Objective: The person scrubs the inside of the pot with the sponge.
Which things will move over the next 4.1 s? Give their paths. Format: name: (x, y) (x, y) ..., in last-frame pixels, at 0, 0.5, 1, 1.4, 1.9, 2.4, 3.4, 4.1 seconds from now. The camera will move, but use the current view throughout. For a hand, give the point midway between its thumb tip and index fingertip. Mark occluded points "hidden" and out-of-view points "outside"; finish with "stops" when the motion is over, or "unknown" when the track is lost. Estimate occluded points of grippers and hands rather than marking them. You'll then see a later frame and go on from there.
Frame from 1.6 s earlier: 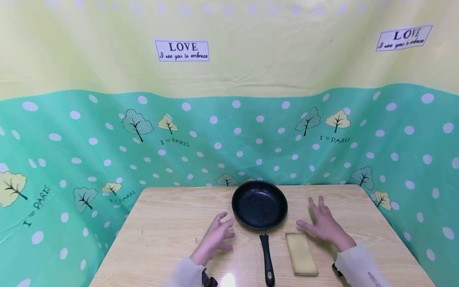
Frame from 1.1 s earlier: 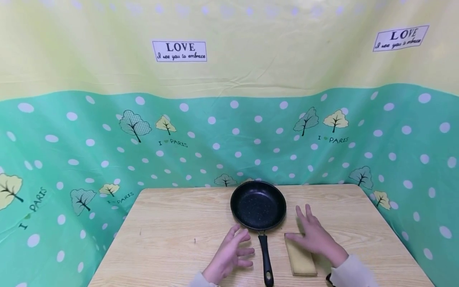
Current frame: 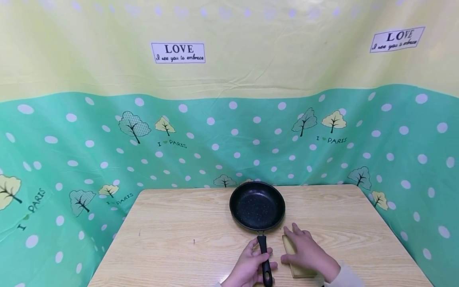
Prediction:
yellow and green sponge: (298, 256) (295, 255) (290, 250) (294, 231) (272, 212) (270, 218) (268, 224) (257, 224)
right hand: (281, 245) (287, 250) (287, 252) (289, 233) (269, 216) (268, 222) (265, 226) (253, 227)

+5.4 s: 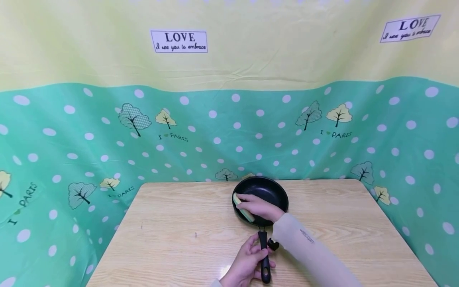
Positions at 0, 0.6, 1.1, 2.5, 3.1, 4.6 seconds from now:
yellow and green sponge: (243, 208) (240, 203) (241, 198) (270, 184) (281, 191) (275, 218)
right hand: (234, 201) (233, 194) (234, 188) (262, 196) (270, 204) (269, 222)

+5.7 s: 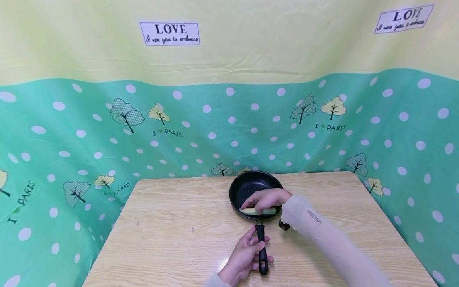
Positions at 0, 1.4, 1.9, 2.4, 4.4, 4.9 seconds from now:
yellow and green sponge: (258, 211) (241, 197) (250, 183) (261, 182) hidden (274, 210)
right hand: (247, 213) (230, 193) (242, 193) (249, 192) unknown

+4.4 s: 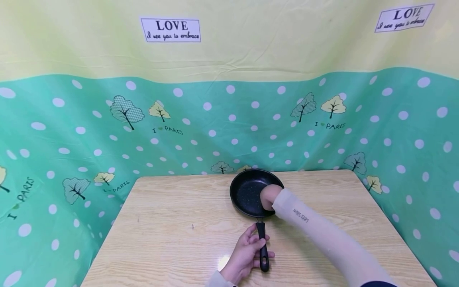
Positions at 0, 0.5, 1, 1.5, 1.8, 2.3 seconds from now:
yellow and green sponge: hidden (274, 207) (266, 210) (256, 209) (249, 207) (241, 200)

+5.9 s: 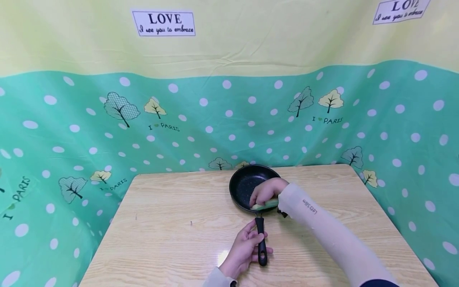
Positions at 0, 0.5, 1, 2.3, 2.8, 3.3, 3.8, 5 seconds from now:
yellow and green sponge: (265, 205) (256, 204) (247, 201) (244, 181) (261, 174) (275, 178) (280, 182) (266, 204)
right hand: (254, 208) (243, 205) (237, 199) (237, 177) (249, 183) (258, 184) (262, 189) (257, 207)

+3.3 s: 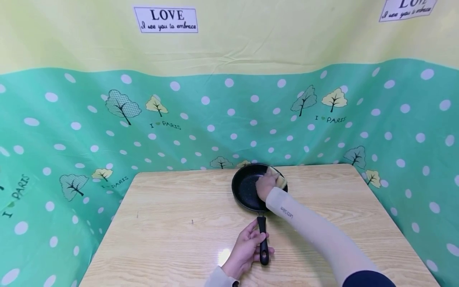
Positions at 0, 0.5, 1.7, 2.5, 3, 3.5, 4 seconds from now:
yellow and green sponge: (277, 178) (282, 182) (268, 204) (253, 204) (240, 193) (240, 187) (253, 174)
right hand: (260, 183) (264, 188) (259, 207) (242, 201) (230, 182) (232, 176) (245, 179)

